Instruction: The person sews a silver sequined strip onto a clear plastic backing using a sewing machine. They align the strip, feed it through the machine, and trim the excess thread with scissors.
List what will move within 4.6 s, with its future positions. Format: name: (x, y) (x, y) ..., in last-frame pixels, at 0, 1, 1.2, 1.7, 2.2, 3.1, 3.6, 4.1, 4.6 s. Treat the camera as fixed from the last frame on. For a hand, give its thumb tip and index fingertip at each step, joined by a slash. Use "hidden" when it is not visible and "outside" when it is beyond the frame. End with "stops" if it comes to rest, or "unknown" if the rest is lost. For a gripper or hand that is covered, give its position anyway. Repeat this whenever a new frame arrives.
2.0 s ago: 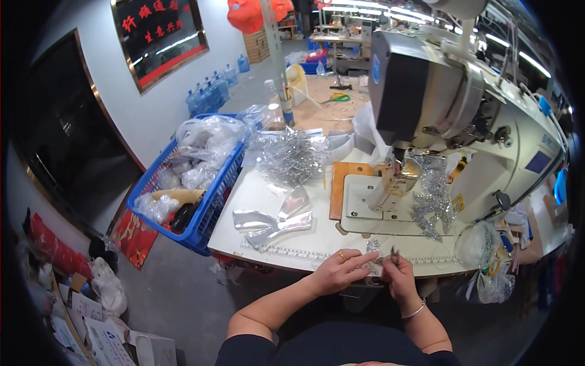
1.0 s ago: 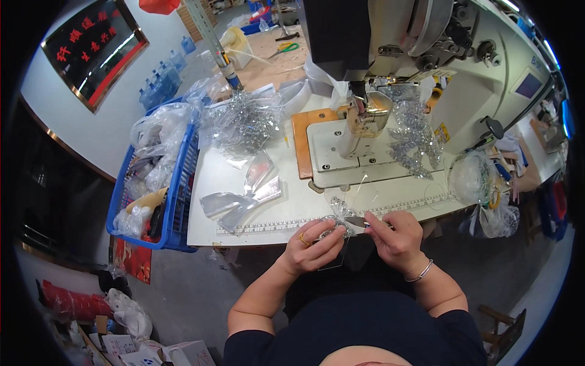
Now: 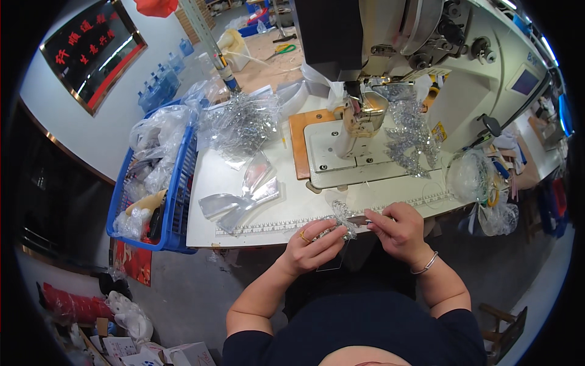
silver sequined bow on clear plastic backing: (339, 220) (344, 222) (344, 221) (344, 224) (332, 208) (328, 190) (338, 197) stops
blue and green thread snips: (365, 220) (366, 220) (365, 221) (378, 212) (410, 195) stops
left hand: (334, 241)/(339, 241) (339, 242)/(343, 241) (339, 242)/(344, 241) (332, 236)/(336, 235) (319, 212)/(323, 196) (312, 195)/(307, 174) (329, 206)/(317, 183) (315, 208)/(322, 183) (337, 213)/(317, 185)
right hand: (371, 226)/(369, 213) (372, 228)/(371, 215) (372, 229)/(373, 215) (382, 218)/(383, 206) (376, 207)/(366, 194) (387, 193)/(389, 176) (365, 197)/(356, 182) (370, 191)/(361, 180) (366, 196)/(357, 185)

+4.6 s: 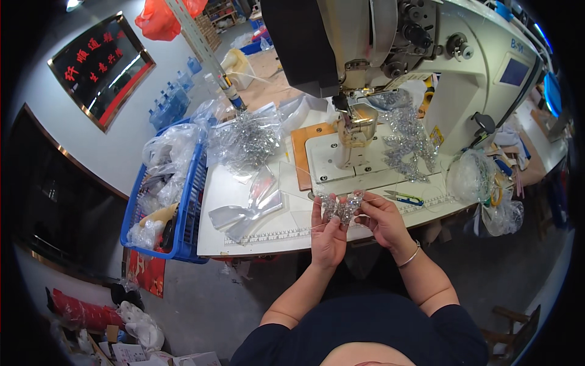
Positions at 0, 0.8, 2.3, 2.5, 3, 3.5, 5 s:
silver sequined bow on clear plastic backing: (341, 207) (338, 207) (346, 219) (343, 219) (344, 219) (343, 218) (324, 199)
left hand: (336, 221)/(317, 196) (329, 217)/(314, 194) (346, 226)/(339, 202) (349, 224)/(342, 202) (337, 215)/(343, 203) (300, 214)/(336, 203) (317, 202)/(313, 194)
right hand: (364, 203)/(355, 193) (365, 208)/(357, 199) (344, 205)/(345, 201) (346, 204)/(347, 201) (339, 203)/(348, 169) (335, 201)/(339, 167) (351, 188)/(336, 185)

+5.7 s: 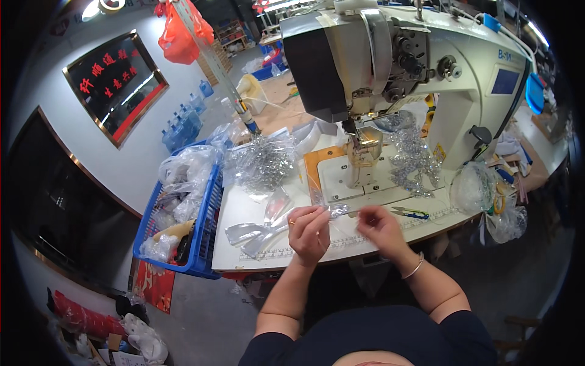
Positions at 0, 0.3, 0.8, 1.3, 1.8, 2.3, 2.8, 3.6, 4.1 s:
silver sequined bow on clear plastic backing: (329, 211) (336, 215) (345, 216) (360, 244) (357, 232) (353, 222) (354, 221) (350, 233) (348, 235)
left hand: (327, 215)/(326, 214) (333, 228)/(338, 220) (348, 231)/(353, 223) (343, 229)/(354, 214) (346, 224)/(354, 213) (350, 234)/(349, 206) (351, 228)/(346, 204) (346, 234)/(346, 227) (349, 238)/(345, 230)
right hand: (357, 228)/(358, 210) (353, 251)/(344, 220) (362, 217)/(359, 220) (366, 226)/(365, 225) (370, 218)/(371, 214) (373, 211)/(372, 210) (369, 215)/(369, 209) (360, 220)/(362, 222) (360, 226)/(360, 223)

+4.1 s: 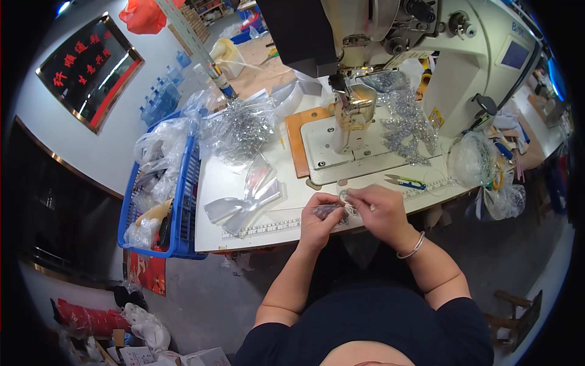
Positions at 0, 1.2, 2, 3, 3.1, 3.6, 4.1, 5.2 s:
silver sequined bow on clear plastic backing: (340, 208) (352, 216) (354, 213) (381, 213) (388, 218) (398, 233) (384, 224) (348, 181)
left hand: (342, 210)/(337, 200) (346, 228)/(352, 227) (311, 210)/(339, 200) (369, 219)/(362, 202) (373, 222)/(366, 208) (383, 246)/(376, 228) (363, 227)/(354, 210) (334, 184)/(323, 172)
right hand: (354, 198)/(354, 195) (422, 194)/(357, 215) (370, 203)/(364, 202) (401, 224)/(397, 204) (418, 232)/(407, 210) (419, 231)/(422, 216) (414, 232)/(404, 216) (365, 176)/(364, 170)

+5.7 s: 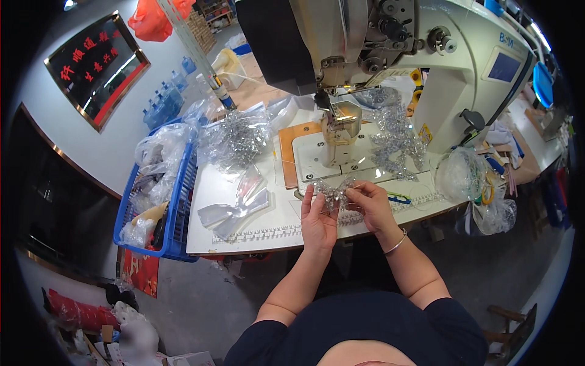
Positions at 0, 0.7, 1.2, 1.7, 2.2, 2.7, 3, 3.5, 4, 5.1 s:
silver sequined bow on clear plastic backing: (334, 194) (340, 208) (341, 212) (341, 215) (332, 201) (333, 201) (331, 200) (328, 204) (328, 206) (333, 209)
left hand: (319, 197)/(310, 185) (331, 211)/(327, 193) (324, 206)/(328, 194) (333, 211)/(328, 196) (320, 199)/(311, 186) (318, 201)/(309, 188) (317, 201)/(307, 187) (316, 199)/(303, 190) (312, 202)/(300, 191) (324, 209)/(317, 189)
right hand: (349, 191)/(348, 186) (344, 204)/(344, 193) (344, 201)/(346, 198) (340, 201)/(343, 197) (365, 199)/(355, 204) (354, 200)/(352, 190) (349, 197)/(351, 191) (344, 203)/(347, 198) (344, 205)/(347, 200) (336, 219)/(341, 211)

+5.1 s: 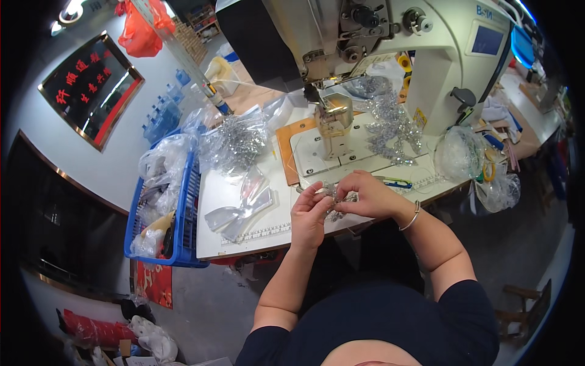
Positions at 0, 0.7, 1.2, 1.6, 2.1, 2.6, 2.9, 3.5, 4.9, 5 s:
silver sequined bow on clear plastic backing: (335, 199) (328, 198) (325, 204) (325, 204) (324, 196) (342, 198) (331, 202) (334, 189) (327, 107) (323, 107)
left hand: (327, 201)/(319, 182) (326, 204)/(318, 188) (330, 207)/(315, 185) (334, 210)/(313, 183) (325, 206)/(327, 192) (334, 228)/(322, 202) (331, 202)/(336, 172) (319, 218)/(324, 170) (323, 110)/(320, 108) (321, 110)/(317, 107)
right hand: (340, 209)/(343, 201) (333, 213)/(337, 204) (342, 208)/(335, 196) (344, 211)/(337, 204) (333, 209)/(332, 204) (352, 193)/(351, 195) (346, 201)/(346, 201) (348, 184)/(351, 185) (339, 109)/(347, 111) (338, 109)/(346, 111)

